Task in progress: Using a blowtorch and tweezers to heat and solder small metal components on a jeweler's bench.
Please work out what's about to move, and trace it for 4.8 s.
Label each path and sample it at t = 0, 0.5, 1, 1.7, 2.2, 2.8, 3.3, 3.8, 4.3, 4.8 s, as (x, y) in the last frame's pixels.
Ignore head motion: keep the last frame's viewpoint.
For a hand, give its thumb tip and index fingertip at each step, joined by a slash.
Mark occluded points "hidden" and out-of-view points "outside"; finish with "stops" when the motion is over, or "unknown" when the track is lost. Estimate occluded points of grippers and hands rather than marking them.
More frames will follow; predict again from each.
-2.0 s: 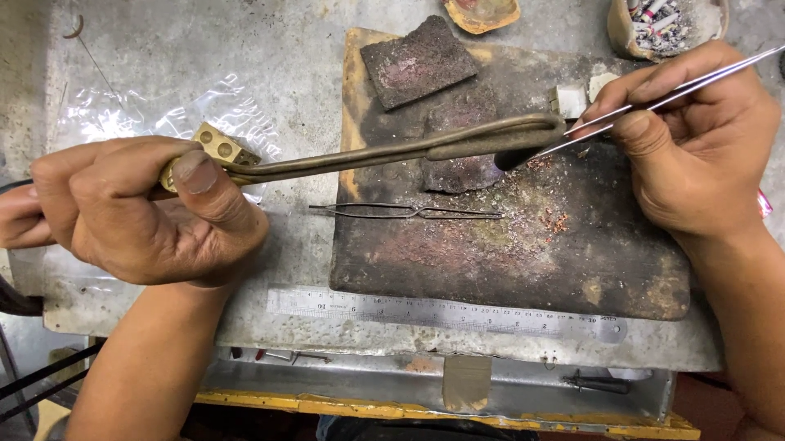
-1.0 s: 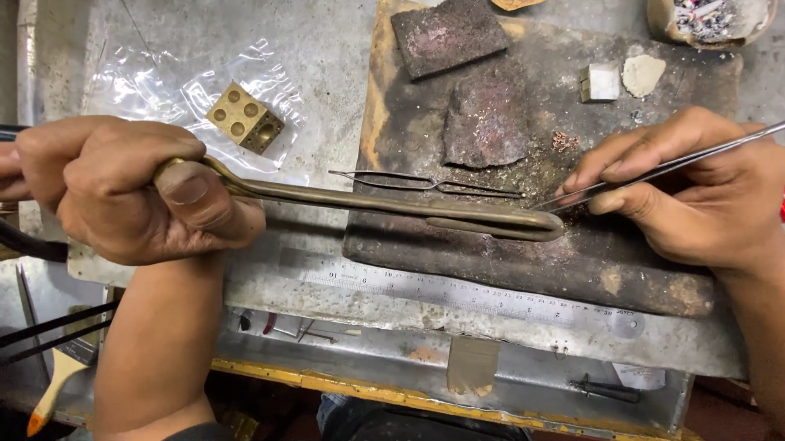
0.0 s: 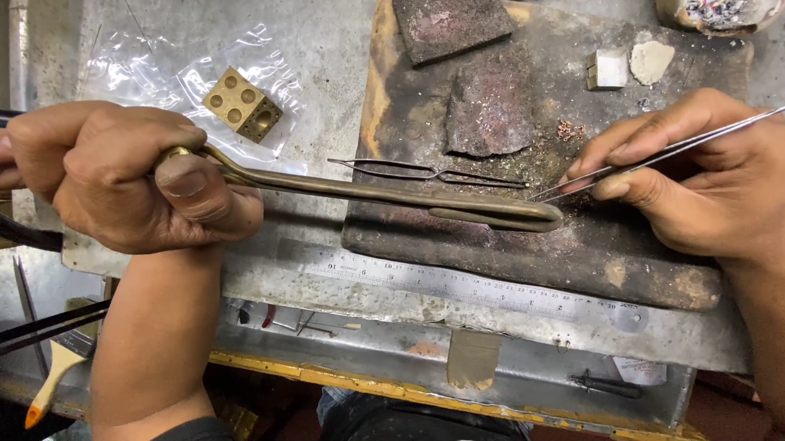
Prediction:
brass blowtorch: (337, 189) (338, 186) (332, 181) (331, 204) (325, 202) (377, 161) stops
long steel tweezers: (660, 154) (664, 154) (665, 146) (636, 152) (631, 152) (682, 144) (688, 149) (691, 154) (678, 158) (678, 156)
left hand: (197, 154)/(186, 124) (189, 156)/(186, 123) (177, 151)/(184, 136) (174, 176)/(172, 148) (204, 169)/(166, 132) (228, 160)/(210, 118) (250, 157)/(224, 124) (240, 164)/(225, 125) (246, 162)/(235, 127) (245, 157)/(232, 126)
right hand: (605, 185)/(635, 155) (603, 184)/(632, 157) (611, 176)/(643, 146) (604, 172)/(639, 141) (606, 172)/(639, 136) (686, 133)/(700, 126) (681, 149)/(682, 145) (682, 155)/(723, 139) (675, 150)/(696, 146) (673, 153)/(684, 150)

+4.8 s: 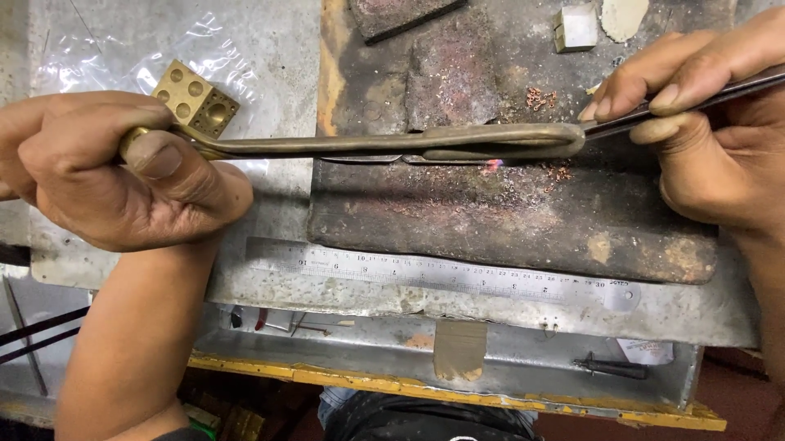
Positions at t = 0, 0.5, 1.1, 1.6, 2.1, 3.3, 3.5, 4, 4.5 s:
brass blowtorch: (321, 146) (323, 158) (322, 156) (323, 157) (324, 158) (312, 112) (320, 144) (309, 119) (294, 105)
long steel tweezers: (650, 113) (652, 112) (653, 112) (655, 110) (654, 110) (655, 110) (659, 105) (657, 94) (661, 30)
left hand: (151, 143)/(153, 114) (149, 147)/(159, 135) (149, 145)/(146, 126) (149, 145)/(147, 128) (155, 161)/(160, 134) (128, 108)/(141, 101) (146, 135)/(147, 113) (129, 110)/(141, 105) (105, 96)/(121, 101)
right hand: (644, 109)/(658, 106) (646, 112)/(666, 102) (648, 113)/(683, 96) (651, 117)/(687, 93) (648, 115)/(690, 89) (652, 118)/(686, 89) (657, 115)/(689, 82) (667, 96)/(695, 62) (645, 31)/(642, 31)

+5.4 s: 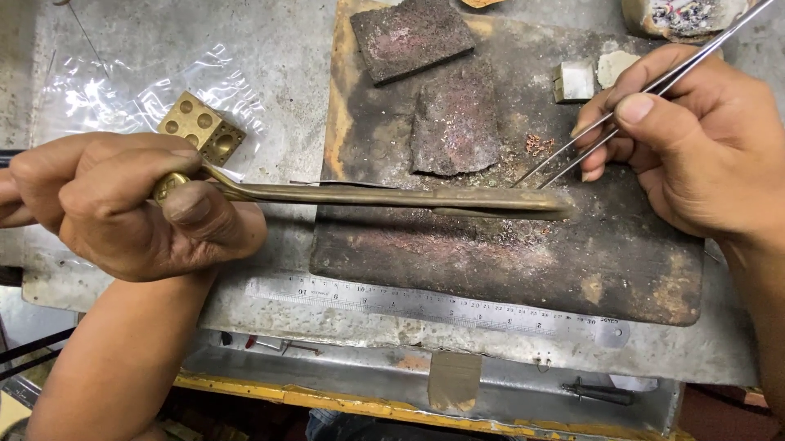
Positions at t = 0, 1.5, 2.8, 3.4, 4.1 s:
brass blowtorch: (337, 195) (340, 190) (340, 177) stops
left hand: (189, 185)/(189, 146) (193, 184)/(178, 149) (188, 165)/(176, 143) (200, 178)/(177, 151) (198, 174)/(176, 144)

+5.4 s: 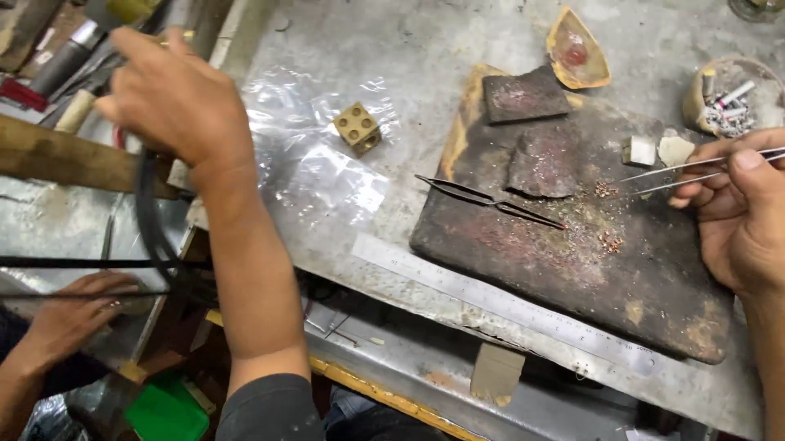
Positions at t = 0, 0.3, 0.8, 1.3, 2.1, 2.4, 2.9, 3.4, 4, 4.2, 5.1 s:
brass blowtorch: (166, 31) (196, 54) (243, 91) stops
long steel tweezers: (718, 167) (737, 174) (723, 190) (748, 187) (749, 185) (747, 188) (748, 186) (744, 194) (711, 211) stops
left hand: (174, 34)/(150, 48) (259, 47)/(224, 46) (464, 210)/(460, 180) (473, 201)/(463, 191) (475, 197)/(466, 189) (475, 197)/(467, 188) (476, 196)/(467, 188) (476, 195)/(466, 189) stops
right hand: (739, 157)/(738, 154) (727, 174)/(726, 168) (698, 199)/(703, 189) (729, 192)/(730, 184) (732, 185)/(733, 181) (725, 191)/(726, 184) (726, 190)/(730, 181) (734, 197)/(739, 186) (707, 213)/(720, 201) (707, 215)/(723, 203) (701, 212)/(717, 206)

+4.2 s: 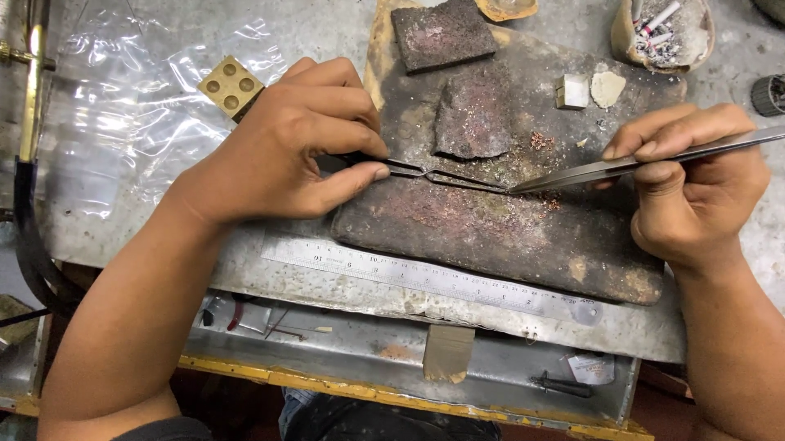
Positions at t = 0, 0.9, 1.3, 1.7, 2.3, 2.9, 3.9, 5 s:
brass blowtorch: (36, 56) (36, 56) (36, 56) (36, 56) (36, 56) (36, 56) hidden (330, 112)
long steel tweezers: (650, 158) (649, 159) (656, 153) (656, 153) (662, 152) (688, 137) (757, 244) (653, 347)
red lighter: hidden hidden hidden hidden hidden hidden (704, 184) (625, 278)
left hand: (394, 167)/(381, 165) (394, 167)/(381, 166) (396, 167)/(383, 164) (397, 164)/(385, 162) (396, 164)/(385, 162) (387, 150)/(373, 132) outside (104, 60)/(128, 100)
right hand: (651, 162)/(662, 145) (643, 159)/(657, 148) (663, 156)/(670, 137) (649, 155)/(658, 139) (650, 157)/(658, 140) (679, 145)/(685, 124) (700, 204)/(697, 168) (641, 282)/(630, 197)

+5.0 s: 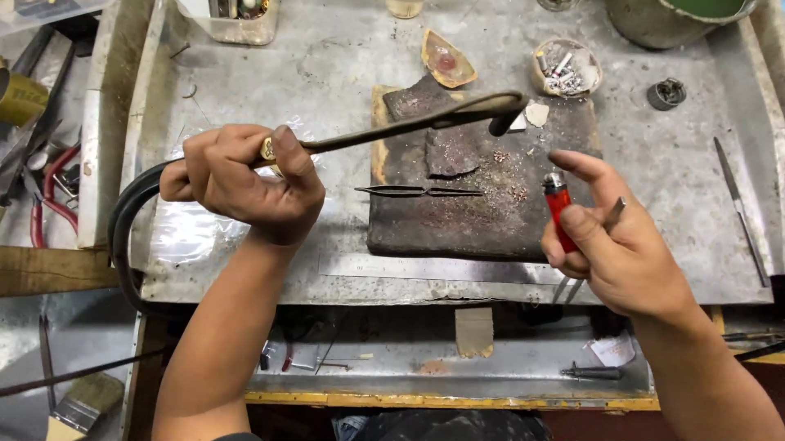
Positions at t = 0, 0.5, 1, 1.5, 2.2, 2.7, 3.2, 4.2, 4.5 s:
brass blowtorch: (374, 134) (387, 135) (396, 138) (394, 136) (375, 107) (366, 101) (369, 104) (392, 146) (395, 143)
long steel tweezers: (591, 251) (573, 244) (565, 243) (583, 191) (605, 127) (575, 141) (571, 143) (577, 118) (571, 120)
red lighter: (561, 212) (556, 197) (547, 197) (591, 179) (631, 174) (654, 171) stops
left hand: (275, 131)/(273, 151) (284, 130)/(277, 151) (287, 134)/(280, 155) (286, 134)/(279, 153) (280, 110)/(275, 133) (278, 98)/(273, 127) (280, 97)/(272, 126) (307, 141)/(289, 148) (315, 136)/(299, 143)
right hand: (568, 209)/(551, 165) (569, 181)/(516, 170) (553, 189)/(539, 164) (595, 168)/(588, 145) (666, 95)/(620, 121) (569, 149)/(576, 140) (564, 151)/(573, 141) (560, 124)/(580, 112) (561, 124)/(577, 114)

